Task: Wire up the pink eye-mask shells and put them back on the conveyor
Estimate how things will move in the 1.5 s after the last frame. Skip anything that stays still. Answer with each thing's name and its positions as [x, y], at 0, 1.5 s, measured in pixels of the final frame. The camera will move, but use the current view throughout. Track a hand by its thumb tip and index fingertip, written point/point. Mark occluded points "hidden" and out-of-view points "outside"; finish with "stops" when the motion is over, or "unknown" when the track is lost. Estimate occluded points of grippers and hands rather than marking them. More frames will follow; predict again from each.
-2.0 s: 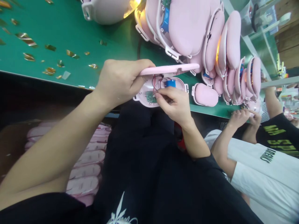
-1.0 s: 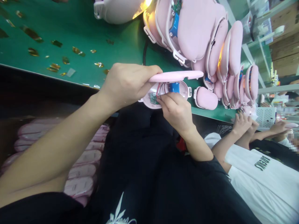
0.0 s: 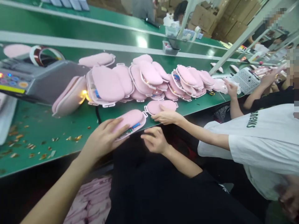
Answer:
pink eye-mask shell: [127, 124] [147, 114]
right hand: [145, 140]/[140, 137] [153, 140]/[150, 143]

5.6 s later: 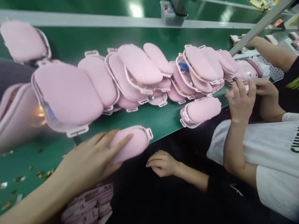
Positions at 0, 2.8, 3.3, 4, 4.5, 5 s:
pink eye-mask shell: [128, 144] [110, 143] [110, 145] [111, 142] [110, 142] [109, 140]
left hand: [116, 158]/[129, 138] [91, 141]/[105, 135] [80, 145]/[97, 142] [76, 149]/[98, 139] [76, 150]/[96, 136] [76, 147]/[96, 143]
right hand: [190, 120]/[190, 111] [129, 131]/[128, 132] [127, 129]/[130, 133] [130, 129]/[129, 135] [126, 127]/[128, 132] [126, 129]/[126, 132]

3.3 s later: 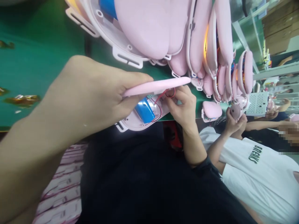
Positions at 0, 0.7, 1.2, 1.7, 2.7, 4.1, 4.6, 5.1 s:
pink eye-mask shell: [149, 103] [156, 104] [157, 103] [156, 100] [161, 100] [154, 95] stops
left hand: [144, 86]/[141, 92] [132, 87]/[145, 89] [128, 87]/[145, 83] [128, 83]/[137, 92] [150, 104]/[166, 92] [145, 90]/[155, 79] [145, 89]/[151, 77] [145, 89]/[153, 79]
right hand: [166, 95]/[164, 100] [171, 97]/[167, 103] [172, 93]/[166, 99] [170, 95]/[162, 98] [172, 100]/[166, 101] [163, 93]/[162, 90] [165, 90]/[159, 90] [164, 90]/[159, 91]

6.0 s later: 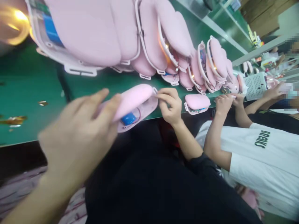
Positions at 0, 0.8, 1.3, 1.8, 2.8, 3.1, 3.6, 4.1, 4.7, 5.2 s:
pink eye-mask shell: [131, 107] [168, 103] [170, 95] stops
pink eye-mask shell: hidden outside [161, 1] [146, 23] [83, 113] [83, 109] [80, 112] [84, 112] [84, 112] [88, 116]
left hand: [122, 117]/[127, 94] [163, 119]/[192, 106] [177, 17]/outside unknown
right hand: [160, 97]/[151, 95] [147, 140]/[144, 143] [221, 100]/[211, 100] [171, 112]/[172, 106] [141, 100]/[137, 100] [126, 103]/[125, 106] [113, 102]/[109, 105] [116, 101]/[107, 104] [122, 103]/[109, 104] [124, 106]/[115, 108]

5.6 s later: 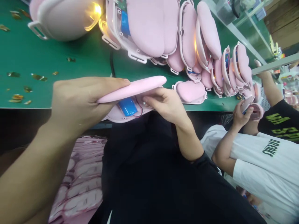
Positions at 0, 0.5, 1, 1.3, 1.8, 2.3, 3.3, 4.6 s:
pink eye-mask shell: [132, 98] [133, 98] [133, 97] [136, 98] [138, 97] [140, 97] [141, 97] [200, 102]
left hand: [112, 89]/[128, 84] [116, 85]/[130, 83] [108, 86]/[127, 80] [112, 89]/[127, 83] [113, 86]/[129, 84] [115, 88]/[129, 85] [116, 88]/[131, 85] [180, 109]/[205, 99]
right hand: [140, 97]/[138, 98] [151, 88]/[146, 91] [147, 89]/[146, 88] [150, 92]/[148, 93] [151, 92]/[149, 94] [150, 94]/[149, 96] [148, 99]/[151, 101] [210, 114]/[209, 106]

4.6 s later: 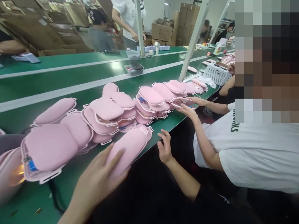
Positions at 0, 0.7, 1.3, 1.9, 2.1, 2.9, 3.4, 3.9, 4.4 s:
pink eye-mask shell: [127, 151] [160, 126] stops
pink eye-mask shell: [110, 91] [110, 91] [115, 91] [91, 185] [102, 174] [89, 179] stops
left hand: [119, 168]/[119, 152] [153, 142]/[154, 125] [125, 88]/[122, 85] [68, 198]/[89, 165] [96, 192]/[103, 167] [53, 198]/[69, 181] [46, 197]/[70, 180] [39, 201]/[70, 179] [44, 199]/[67, 181]
right hand: [157, 142]/[156, 133] [174, 128]/[178, 120] [185, 113]/[177, 108] [136, 184]/[128, 184] [128, 187]/[117, 190] [101, 174]/[100, 172] [96, 172]/[98, 172] [97, 167]/[101, 165] [99, 163]/[103, 163]

